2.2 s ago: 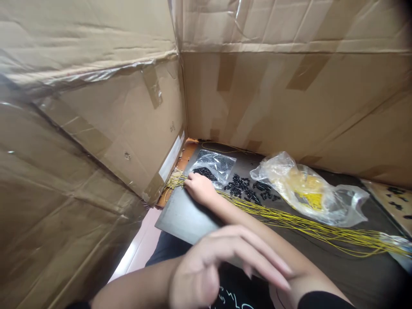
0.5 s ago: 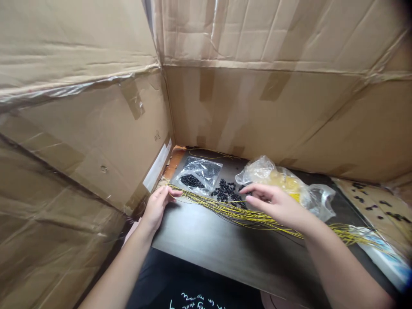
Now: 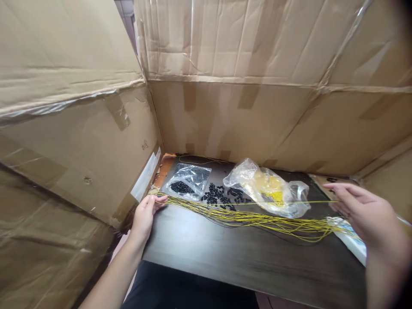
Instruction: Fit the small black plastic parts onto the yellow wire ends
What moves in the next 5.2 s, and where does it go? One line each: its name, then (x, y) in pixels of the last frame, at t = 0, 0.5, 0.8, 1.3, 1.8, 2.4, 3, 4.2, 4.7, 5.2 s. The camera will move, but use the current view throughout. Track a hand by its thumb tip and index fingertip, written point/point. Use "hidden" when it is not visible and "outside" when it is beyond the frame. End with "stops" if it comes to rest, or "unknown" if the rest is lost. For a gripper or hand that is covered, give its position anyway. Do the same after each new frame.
single yellow wire: (248, 203) (256, 207) (259, 206) (258, 212) (273, 250) (227, 256) (226, 257) (229, 270) (229, 271) (229, 273)
left hand: (156, 194)/(161, 199) (157, 195)/(162, 199) (157, 195)/(163, 199) (162, 198)/(165, 198) (198, 220)/(201, 220) (204, 196)/(206, 197) (211, 188)/(212, 186) (215, 194)/(215, 196) stops
right hand: (329, 185)/(322, 188) (345, 196)/(351, 202) (346, 196)/(358, 206) unknown

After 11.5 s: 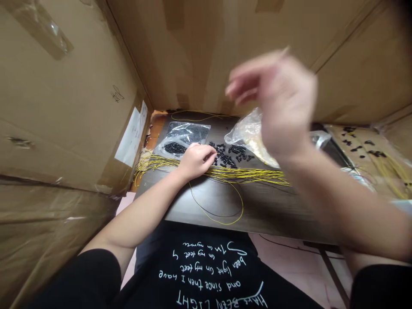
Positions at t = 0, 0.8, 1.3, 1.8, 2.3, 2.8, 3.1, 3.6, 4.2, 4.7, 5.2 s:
right hand: (237, 114)/(225, 117) (220, 157)/(220, 160) (221, 157)/(221, 160) (220, 156)/(218, 157) (220, 156)/(220, 158) (220, 158)/(218, 158) stops

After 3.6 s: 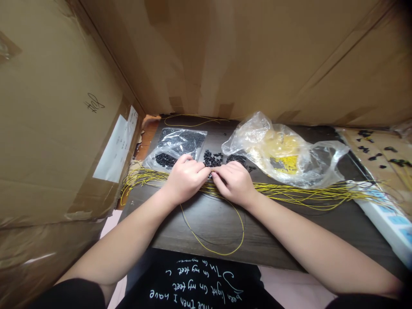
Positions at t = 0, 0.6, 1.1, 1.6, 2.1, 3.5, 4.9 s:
right hand: (213, 174)/(212, 174) (215, 171)/(214, 171) (215, 174)/(212, 172) (214, 173)/(212, 171) (215, 172)/(212, 173) (214, 174)/(214, 176) (253, 167)/(251, 170)

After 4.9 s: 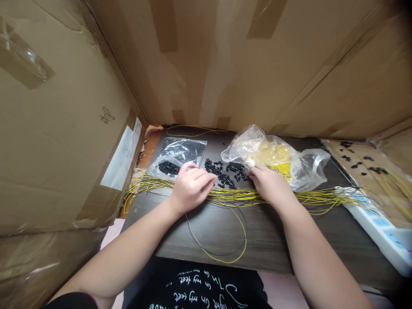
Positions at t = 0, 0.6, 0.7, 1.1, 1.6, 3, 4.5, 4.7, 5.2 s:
small black plastic part: hidden hidden hidden (248, 173) (255, 181) (223, 183) stops
left hand: (213, 179)/(215, 180) (215, 180)/(218, 181) (215, 180)/(218, 181) (215, 180)/(218, 180) (215, 180)/(217, 180) (219, 185)/(221, 186) (218, 186)/(225, 183) stops
right hand: (252, 174)/(249, 177) (254, 176)/(251, 179) (255, 177)/(251, 180) (255, 176)/(247, 175) (259, 185)/(254, 182) (223, 183)/(222, 181) (225, 186)/(224, 181) stops

